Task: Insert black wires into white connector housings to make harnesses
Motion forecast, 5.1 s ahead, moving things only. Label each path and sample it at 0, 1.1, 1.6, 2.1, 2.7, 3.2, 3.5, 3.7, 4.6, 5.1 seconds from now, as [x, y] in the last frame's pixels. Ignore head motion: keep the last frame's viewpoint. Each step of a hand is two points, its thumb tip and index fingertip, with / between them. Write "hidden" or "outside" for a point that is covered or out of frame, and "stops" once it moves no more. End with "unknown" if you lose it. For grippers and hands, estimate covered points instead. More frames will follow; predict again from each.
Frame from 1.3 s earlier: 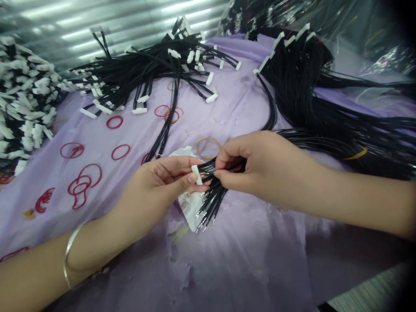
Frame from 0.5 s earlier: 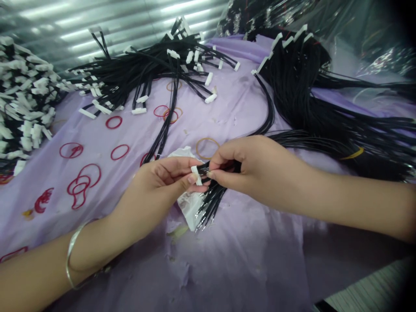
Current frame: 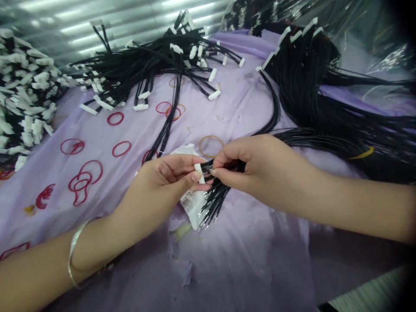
right hand: [219, 170]/[219, 182] [216, 171]/[218, 183] [216, 165]/[217, 175] [207, 167]/[208, 175] [220, 179]/[219, 182] [225, 174]/[220, 184] [232, 176]/[231, 184] [230, 176]/[228, 183] [221, 169]/[217, 169] [217, 169]/[217, 180]

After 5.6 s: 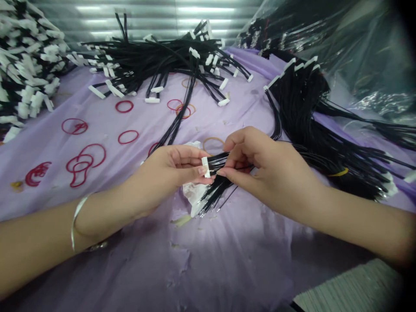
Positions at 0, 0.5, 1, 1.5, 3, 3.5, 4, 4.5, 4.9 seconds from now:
black wire harness with white connector: [212, 164] [212, 165] [211, 165] [211, 162] [211, 163] [210, 162] [216, 157] [225, 128] [228, 132]
left hand: [214, 171]/[216, 163] [215, 171]/[217, 163] [217, 171]/[221, 163] [212, 168]/[213, 158] [214, 170]/[217, 162] [212, 170]/[217, 163] [216, 160]/[217, 154] [215, 180]/[216, 149] [222, 129]/[223, 139]
right hand: [227, 172]/[225, 154] [227, 170]/[225, 155] [218, 173]/[220, 165] [227, 185]/[222, 186] [224, 169]/[224, 176] [224, 171]/[224, 177] [233, 162]/[226, 130] [253, 123]/[236, 123] [261, 127]/[236, 124]

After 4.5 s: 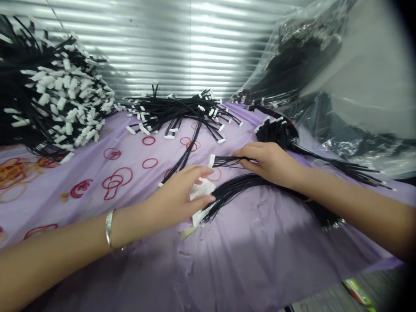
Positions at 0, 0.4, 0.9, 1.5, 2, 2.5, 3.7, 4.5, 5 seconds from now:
black wire harness with white connector: [222, 161] [224, 164] [214, 167] [215, 172] [213, 182] [214, 187] [216, 190] stops
left hand: [215, 197]/[216, 176] [220, 162]/[221, 169] [210, 165]/[209, 169] [213, 176]/[215, 174] [212, 186]/[214, 185] [214, 190]/[220, 194] [216, 193]/[223, 197] [216, 196]/[225, 201] [215, 194]/[222, 197]
right hand: [240, 160]/[230, 158] [245, 162]/[230, 159] [238, 177]/[229, 168] [225, 203]/[224, 206] [228, 199]/[226, 202] [229, 189]/[230, 196] [232, 194]/[233, 198] [229, 195]/[231, 202] [224, 191]/[227, 199]

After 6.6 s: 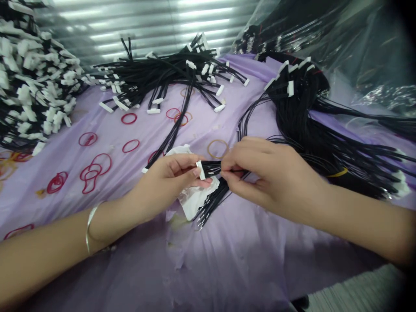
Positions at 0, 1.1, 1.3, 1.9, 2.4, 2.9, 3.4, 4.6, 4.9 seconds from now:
left hand: [210, 171]/[217, 165] [210, 176]/[217, 173] [210, 177]/[217, 176] [203, 168]/[209, 161] [204, 168]/[210, 165] [207, 174]/[215, 170] stops
right hand: [226, 173]/[228, 179] [215, 170]/[219, 176] [212, 171]/[218, 177] [218, 204]/[220, 206] [218, 199]/[214, 203] [232, 173]/[235, 179] [232, 170]/[231, 177] [227, 173]/[225, 181] [225, 174]/[223, 181]

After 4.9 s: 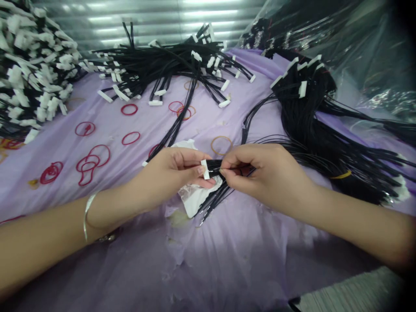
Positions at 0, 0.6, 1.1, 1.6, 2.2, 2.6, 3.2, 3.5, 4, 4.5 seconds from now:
black wire harness with white connector: [212, 167] [210, 164] [208, 159] [211, 164] [211, 164] [211, 164] [211, 166] [210, 165] [209, 167] [225, 138]
left hand: [213, 170]/[222, 166] [213, 169]/[222, 165] [207, 161]/[214, 157] [210, 168]/[220, 165] [210, 168]/[219, 164] [212, 169]/[220, 165] [210, 168]/[219, 167] [209, 168]/[216, 164] [210, 170]/[219, 167] [213, 162]/[219, 148]
right hand: [229, 171]/[227, 178] [221, 169]/[220, 175] [221, 192]/[220, 197] [237, 169]/[238, 177] [244, 174]/[243, 179] [243, 177]/[244, 183] [237, 172]/[236, 180] [235, 172]/[233, 180] [219, 170]/[219, 179] [245, 143]/[239, 138]

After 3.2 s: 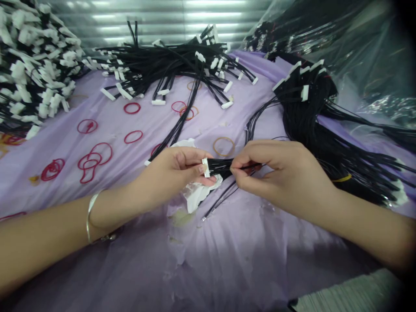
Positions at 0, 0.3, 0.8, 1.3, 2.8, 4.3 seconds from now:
black wire harness with white connector: [214, 166] [213, 166] [212, 168] [228, 140] hidden hidden
bundle of black wires with yellow band: [321, 164] [321, 164] [321, 164] [321, 164] [321, 164] [269, 152]
white tissue: [197, 192] [197, 192] [197, 192] [197, 192] [160, 151] [212, 198]
left hand: [213, 169]/[221, 168] [212, 168]/[219, 164] [213, 170]/[221, 168] [217, 163]/[222, 149] [211, 187]/[215, 166] unknown
right hand: [240, 173]/[239, 181] [238, 173]/[236, 181] [221, 170]/[221, 179] [248, 145]/[242, 139] unknown

